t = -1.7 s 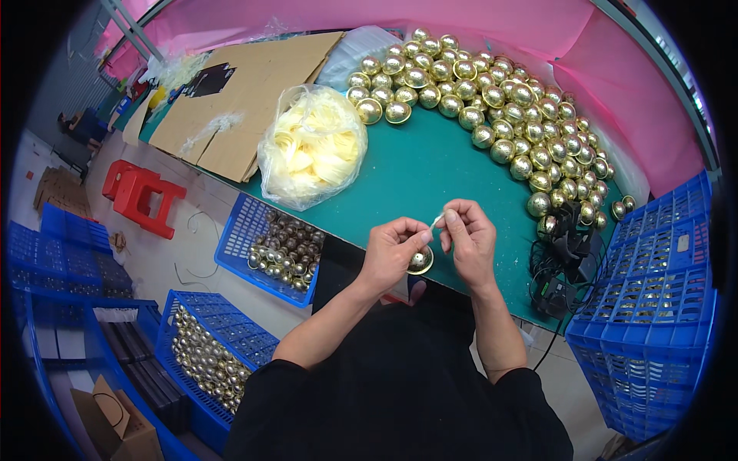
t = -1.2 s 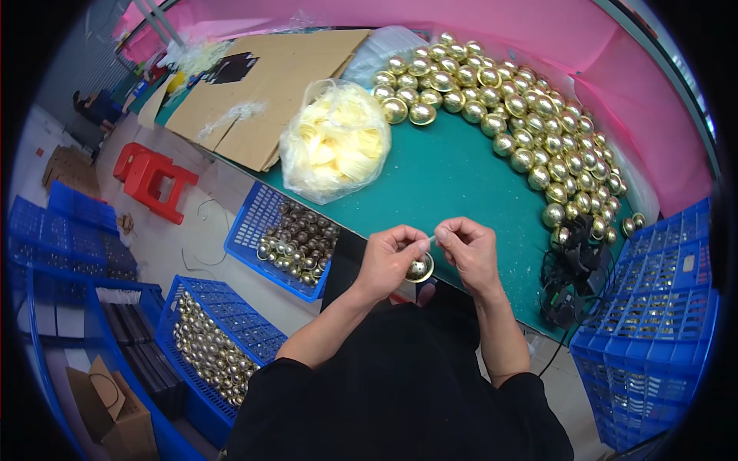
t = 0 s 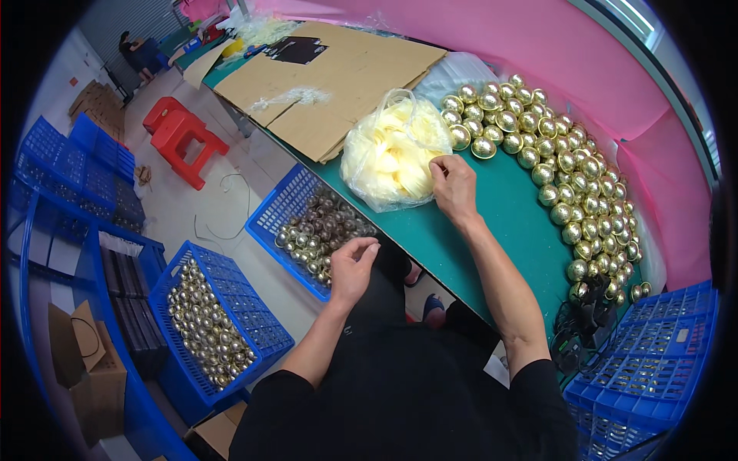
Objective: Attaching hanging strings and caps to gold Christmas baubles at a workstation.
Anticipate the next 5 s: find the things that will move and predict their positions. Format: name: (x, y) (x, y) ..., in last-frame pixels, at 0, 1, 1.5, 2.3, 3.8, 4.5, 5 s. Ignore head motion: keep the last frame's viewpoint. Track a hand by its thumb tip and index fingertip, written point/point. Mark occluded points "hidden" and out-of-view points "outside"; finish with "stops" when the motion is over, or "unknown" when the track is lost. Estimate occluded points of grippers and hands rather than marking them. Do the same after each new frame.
gold bauble: (483, 148) (483, 148) (483, 148) (483, 148) (493, 254) (493, 262) (497, 261)
sheer pale ribbon: hidden (465, 267) (466, 271) (473, 252) (489, 300) (493, 301) (514, 286)
left hand: (385, 245)/(387, 241) (474, 269)/(476, 272) (469, 263)/(471, 256) (478, 245)/(474, 258) (501, 273)/(510, 241) (502, 249)/(503, 250) (514, 236)/(513, 237)
right hand: (444, 166)/(444, 165) (481, 272)/(482, 259) (479, 264)/(475, 263) (486, 258)/(487, 255) (516, 256)/(516, 254) (511, 262)/(513, 252) (522, 279)/(513, 267)

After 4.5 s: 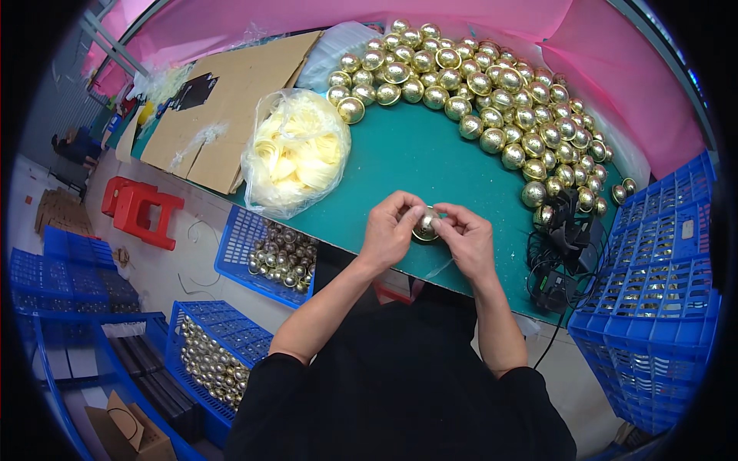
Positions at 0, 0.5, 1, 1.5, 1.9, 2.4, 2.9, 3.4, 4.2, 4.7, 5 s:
gold bauble: (426, 226) (417, 228) (412, 234) (416, 231) (419, 229) (416, 237) (452, 237) (502, 237) (410, 258) (414, 248) (413, 245)
sheer pale ribbon: (439, 266) (446, 247) (420, 207) (415, 209) (419, 207) (423, 209) (436, 206) (451, 240) (420, 227) (421, 222) (417, 222)
left hand: (430, 209)/(431, 210) (423, 195)/(426, 196) (422, 203)/(426, 203) (426, 211)/(428, 198) (425, 211)/(423, 192) (430, 217)/(426, 188) (426, 205)/(431, 194) (441, 251)/(446, 241) (430, 229)/(431, 228) (429, 225)/(431, 227) (422, 218)/(433, 223)
right hand: (444, 220)/(443, 207) (454, 236)/(441, 225) (429, 217)/(424, 228) (424, 221)/(420, 232) (445, 213)/(442, 212) (440, 205)/(439, 203) (464, 208)/(454, 210) (453, 247)/(449, 243) (441, 226)/(440, 218) (435, 225)/(433, 228) (431, 226)/(430, 226)

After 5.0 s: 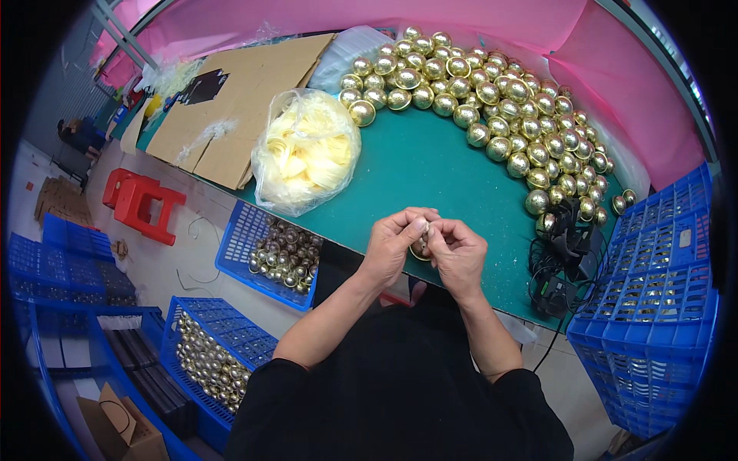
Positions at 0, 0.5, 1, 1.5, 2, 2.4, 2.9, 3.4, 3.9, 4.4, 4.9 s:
gold bauble: (422, 245) (425, 245) (419, 257) (412, 258) (402, 266) (376, 271) (262, 251) hidden hidden hidden hidden
sheer pale ribbon: (424, 224) (430, 221) (441, 224) (430, 223) (419, 239) (391, 241) (260, 240) hidden hidden hidden hidden
sheer pale ribbon: hidden hidden hidden hidden hidden hidden hidden hidden hidden (354, 178) (368, 203)
left hand: (431, 220)/(441, 226) (434, 222)/(442, 220) (443, 231)/(444, 230) (433, 229)/(435, 229) (423, 239)/(426, 239) (394, 244)/(396, 245) (267, 238)/(267, 235) (311, 243)/(314, 240) (327, 243)/(331, 243) (349, 210)/(354, 204) (373, 194)/(374, 202)
right hand: (439, 228)/(437, 228) (444, 222)/(441, 220) (458, 215)/(456, 216) (438, 229)/(438, 220) (433, 226)/(431, 230) (409, 227)/(405, 232) (358, 158)/(357, 152) (342, 152)/(347, 146) (337, 140)/(339, 136) (365, 173)/(366, 177) (387, 204)/(390, 205)

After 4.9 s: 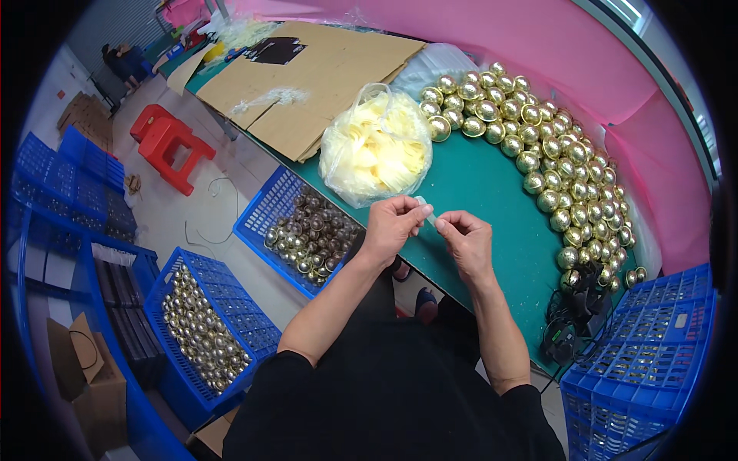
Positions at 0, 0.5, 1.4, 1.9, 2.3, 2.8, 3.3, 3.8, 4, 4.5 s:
sheer pale ribbon: (429, 213) (457, 220) (449, 217) (478, 236) (498, 256) (468, 260) (462, 265) (450, 287) (458, 266) (459, 249)
sheer pale ribbon: hidden hidden (437, 211) (439, 166) (422, 186) (400, 211) stops
left hand: (438, 207)/(435, 214) (451, 208)/(453, 222) (461, 246)/(452, 248) (427, 184)/(420, 192) (430, 181)/(415, 172) (471, 243)/(474, 246) (469, 251)/(471, 252) (467, 262)/(469, 266) (460, 251)/(461, 247) (466, 243)/(462, 254)
right hand: (447, 220)/(448, 220) (476, 220)/(471, 222) (466, 229)/(461, 233) (518, 226)/(509, 228) (527, 243)/(520, 246) (481, 263)/(475, 270) (478, 267)/(473, 271) (468, 258)/(469, 251) (474, 255)/(473, 254) (473, 251)/(471, 252)

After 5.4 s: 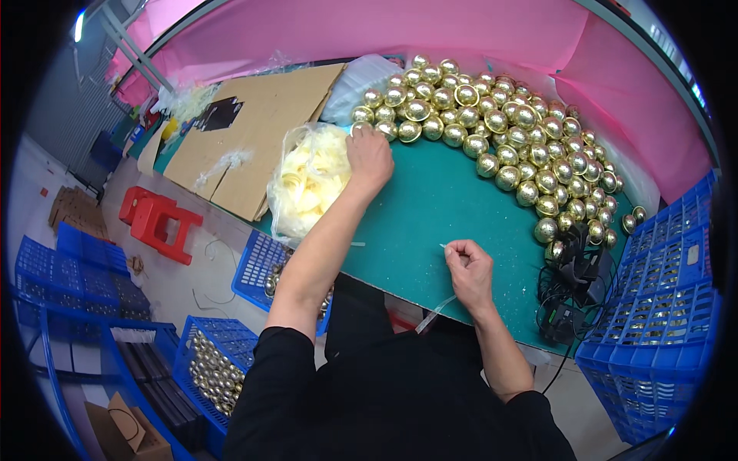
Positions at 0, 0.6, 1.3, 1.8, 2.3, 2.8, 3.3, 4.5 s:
gold bauble: (361, 130) (432, 222) (421, 253) (416, 254) (415, 260) (417, 260) (411, 259) hidden
sheer pale ribbon: (438, 309) (439, 311) (438, 319) (439, 316) (440, 314) (447, 303) (434, 277) (425, 252)
left hand: (393, 150)/(384, 133) (445, 236)/(442, 205) (435, 271)/(429, 240) (431, 270)/(426, 237) (426, 254)/(428, 241) (411, 228)/(414, 230) (418, 229)/(423, 231) (432, 250)/(433, 230)
right hand: (458, 248)/(459, 251) (467, 242)/(466, 245) (447, 251)/(446, 251) (445, 250)/(444, 249) (440, 252)/(437, 246) (447, 266)/(443, 257) (445, 269)/(426, 254) (433, 255)/(425, 269)

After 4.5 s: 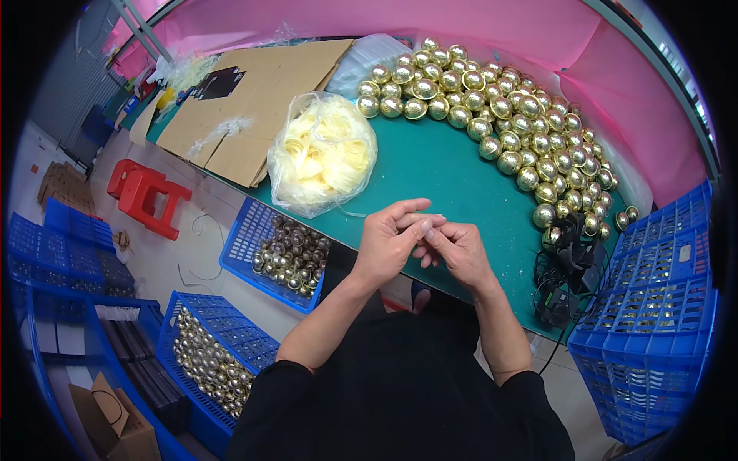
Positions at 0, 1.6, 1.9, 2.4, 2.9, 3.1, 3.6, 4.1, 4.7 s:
gold bauble: hidden (501, 217) (462, 299) (435, 247) (428, 248) (431, 244) (433, 254) (421, 269) (377, 277)
sheer pale ribbon: (429, 224) (471, 237) (454, 255) (440, 226) (436, 231) (437, 228) (442, 224) (442, 231) (391, 236)
left hand: (436, 221)/(437, 202) (467, 250)/(474, 242) (455, 243)/(459, 239) (447, 230)/(447, 228) (443, 227)/(446, 234) (441, 225)/(451, 227) (445, 227)/(451, 226) (443, 242)/(443, 242) (388, 251)/(390, 250)
right hand: (437, 227)/(426, 242) (472, 240)/(461, 226) (469, 239)/(468, 234) (455, 237)/(453, 232) (448, 231)/(445, 231) (451, 227)/(448, 224) (458, 227)/(453, 226) (464, 220)/(459, 220) (423, 208)/(419, 206)

